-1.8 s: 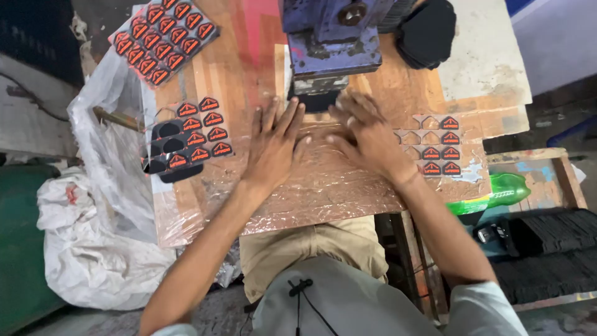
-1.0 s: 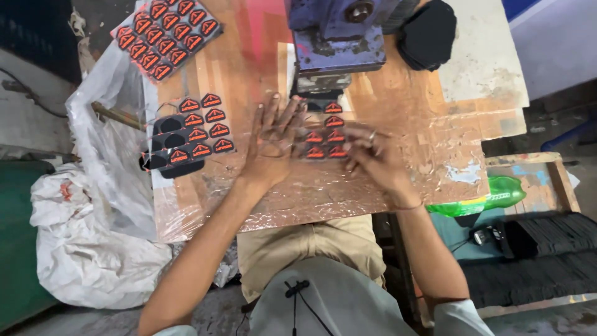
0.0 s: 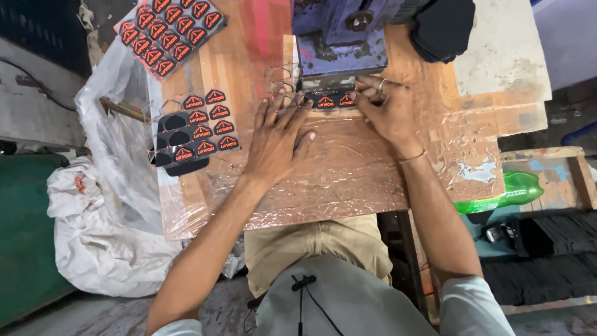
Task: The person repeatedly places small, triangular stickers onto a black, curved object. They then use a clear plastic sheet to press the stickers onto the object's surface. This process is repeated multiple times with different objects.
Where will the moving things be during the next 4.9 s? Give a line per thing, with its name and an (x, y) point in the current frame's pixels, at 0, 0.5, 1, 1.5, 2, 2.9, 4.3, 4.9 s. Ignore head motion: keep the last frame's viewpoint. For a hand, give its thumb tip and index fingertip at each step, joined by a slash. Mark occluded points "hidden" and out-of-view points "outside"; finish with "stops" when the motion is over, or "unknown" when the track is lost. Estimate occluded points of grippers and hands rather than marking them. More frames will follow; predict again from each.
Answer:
clear plastic sheet of orange and black stickers: (315, 91) (316, 86) (190, 133) stops
clear plastic sheet of orange and black stickers: (194, 128) (194, 128) (171, 171) (303, 156) (328, 245) (437, 138) stops
black curved fabric piece: (181, 145) (181, 145) (151, 186) (299, 153) (300, 160) hidden hidden hidden
left hand: (312, 133)/(306, 100) (311, 133)/(306, 102) (168, 195)/(149, 182) (272, 139)/(269, 108) (319, 149)/(305, 143) (311, 107)/(309, 75) (313, 122)/(303, 82) (314, 129)/(303, 92)
right hand: (354, 94)/(357, 77) (358, 95)/(358, 76) (366, 185)/(367, 161) (340, 148)/(326, 137) (362, 229)/(353, 226) (469, 139)/(475, 133) (331, 130)/(338, 88) (336, 127)/(342, 101)

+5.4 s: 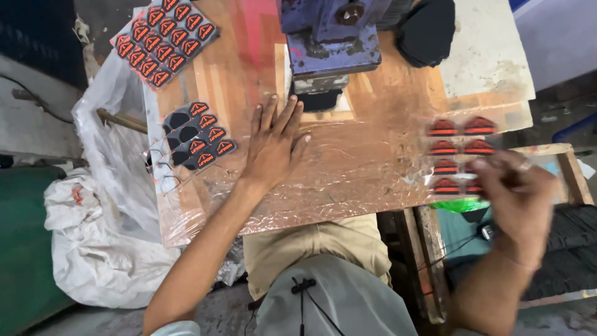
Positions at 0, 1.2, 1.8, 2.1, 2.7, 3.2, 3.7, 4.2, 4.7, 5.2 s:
clear plastic sheet of orange and black stickers: (188, 145) (188, 145) (188, 145) (168, 154) (291, 170) (354, 210) (406, 126) (428, 134) stops
clear plastic sheet of orange and black stickers: (440, 157) (315, 118) (314, 116) (310, 118) (310, 118) (310, 118) (310, 118) (315, 114) (264, 163) (208, 168)
black curved fabric piece: (188, 136) (188, 136) (188, 136) (162, 149) (288, 150) (302, 162) (142, 149) hidden hidden hidden
black curved fabric piece: (317, 100) (317, 100) (317, 100) (317, 100) (317, 100) (317, 100) (317, 100) (320, 88) (245, 125) (203, 129)
black curved fabric piece: hidden hidden hidden hidden hidden hidden hidden hidden (421, 38) (324, 135)
left hand: (307, 140)/(298, 104) (296, 130)/(303, 103) (295, 138)/(299, 109) (173, 155)/(161, 140) (274, 132)/(260, 105) (316, 152)/(309, 146) (169, 143)/(145, 118) (320, 94)/(319, 64) (248, 156)/(236, 116) (201, 150)/(158, 92)
right hand: (479, 164)/(480, 164) (351, 113)/(353, 94) (355, 121)/(356, 98) (386, 162)/(382, 145) (320, 145)/(314, 140) (380, 200)/(378, 199) (431, 131)/(434, 126) (465, 123)/(486, 104) (426, 61)/(436, 44) (335, 203)/(341, 157)

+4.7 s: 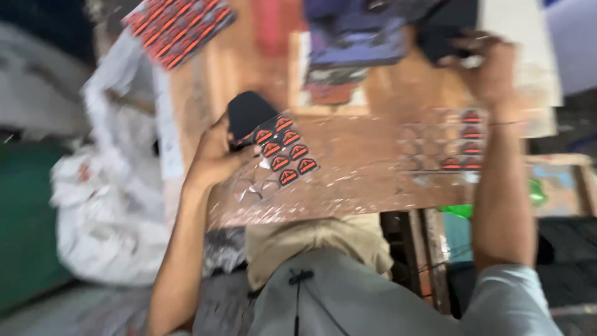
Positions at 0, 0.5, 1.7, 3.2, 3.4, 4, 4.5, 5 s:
clear plastic sheet of orange and black stickers: (440, 141) (440, 141) (493, 161) (321, 75) (321, 76) (312, 73) stops
clear plastic sheet of orange and black stickers: (272, 159) (215, 160) (212, 155) (212, 155) (212, 155) (212, 155) (224, 192) (294, 186)
black curved fabric piece: (255, 119) (212, 119) (217, 117) (217, 117) (217, 117) (217, 117) (215, 160) (297, 143)
black curved fabric piece: (443, 39) (335, 135) (336, 93) stops
left hand: (256, 150)/(247, 109) (209, 140)/(170, 79) (321, 128)/(314, 97) (331, 131)/(320, 90) (331, 132)/(321, 89) (322, 137)/(316, 92) (226, 176)/(209, 149) (305, 133)/(301, 130)
right hand: (446, 63)/(458, 47) (341, 204)/(351, 158) (520, 170)/(516, 171) (372, 84)/(372, 76) (371, 85)/(372, 75) (377, 95)/(373, 80) (358, 179)/(360, 153) (324, 186)/(321, 177)

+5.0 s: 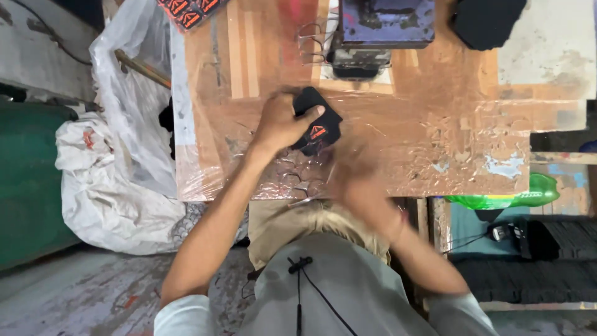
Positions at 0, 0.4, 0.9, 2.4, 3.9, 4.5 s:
clear plastic sheet of orange and black stickers: (308, 166) (403, 150) (422, 126) (461, 131) (361, 69) (354, 70)
black curved fabric piece: (314, 121) (256, 124) hidden hidden hidden hidden
black curved fabric piece: hidden hidden hidden (358, 62) (364, 75) (364, 75)
left hand: (323, 112)/(319, 108) (260, 122)/(236, 81) (305, 107)/(291, 77) (339, 101)/(337, 57) (341, 106)/(343, 69) (342, 105)/(345, 68)
right hand: (339, 168)/(336, 158) (464, 130)/(458, 129) (464, 115)/(468, 104) (358, 112)/(376, 65) (395, 77)/(403, 49) (387, 76)/(399, 56)

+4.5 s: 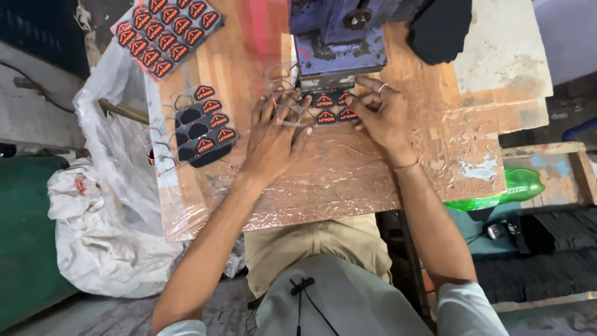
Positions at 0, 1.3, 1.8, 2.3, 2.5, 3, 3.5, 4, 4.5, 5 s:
clear plastic sheet of orange and black stickers: (191, 127) (279, 155) (276, 174) (406, 140) (410, 144) (424, 142) stops
clear plastic sheet of orange and black stickers: (315, 98) (321, 108) (321, 108) (321, 108) (321, 108) (322, 106) (265, 133) (211, 156) (199, 143) (199, 143)
black curved fabric piece: (201, 137) (281, 170) (292, 156) (237, 137) (155, 147) hidden hidden hidden hidden hidden
black curved fabric piece: (324, 98) (324, 98) (324, 98) (324, 98) (324, 98) (324, 94) (252, 108) (200, 131) (201, 123) (201, 123)
black curved fabric piece: hidden hidden hidden hidden hidden hidden (428, 37) (336, 147) (322, 94) (325, 95)
left hand: (310, 131)/(307, 97) (290, 176)/(265, 148) (292, 126)/(296, 126) (278, 156)/(282, 144) (173, 147)/(163, 125) (329, 95)/(294, 29) (265, 132)/(244, 84) (204, 160)/(184, 133) (313, 129)/(303, 93) (311, 130)/(308, 98)
right hand: (350, 98)/(358, 78) (316, 171)/(313, 147) (327, 159)/(322, 150) (448, 154)/(448, 150) (440, 149)/(443, 137) (460, 133)/(478, 118) (427, 68)/(435, 48) (341, 209)/(349, 168) (332, 133)/(339, 94) (377, 132)/(390, 116)

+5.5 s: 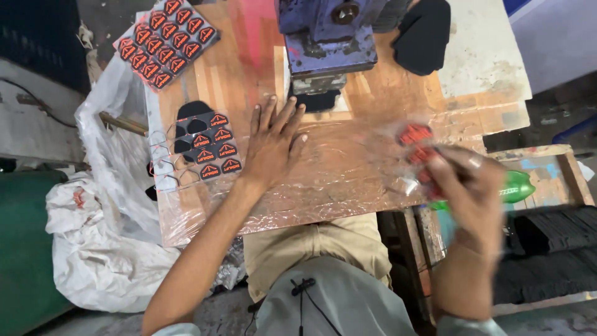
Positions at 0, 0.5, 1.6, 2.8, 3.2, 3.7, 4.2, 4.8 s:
clear plastic sheet of orange and black stickers: (396, 163) (298, 117) (294, 118) (294, 118) (294, 118) (294, 118) (298, 117) (239, 171)
clear plastic sheet of orange and black stickers: (195, 151) (195, 151) (195, 151) (281, 170) (293, 268) (399, 130) (424, 139) (429, 142)
black curved fabric piece: (197, 131) (197, 131) (197, 131) (275, 145) (286, 147) (138, 151) hidden hidden
black curved fabric piece: (315, 101) (315, 101) (315, 101) (315, 101) (315, 101) (315, 101) (321, 85) (245, 122)
left hand: (304, 138)/(301, 105) (299, 133)/(304, 105) (289, 142)/(283, 111) (285, 127)/(280, 133) (300, 133)/(295, 129) (162, 150)/(147, 127) (324, 90)/(307, 38) (249, 151)/(233, 113)
right hand: (434, 160)/(427, 155) (333, 114)/(335, 97) (338, 131)/(335, 115) (298, 142)/(294, 135) (323, 232)/(317, 229) (432, 125)/(436, 122) (457, 114)/(484, 91) (437, 67)/(437, 68)

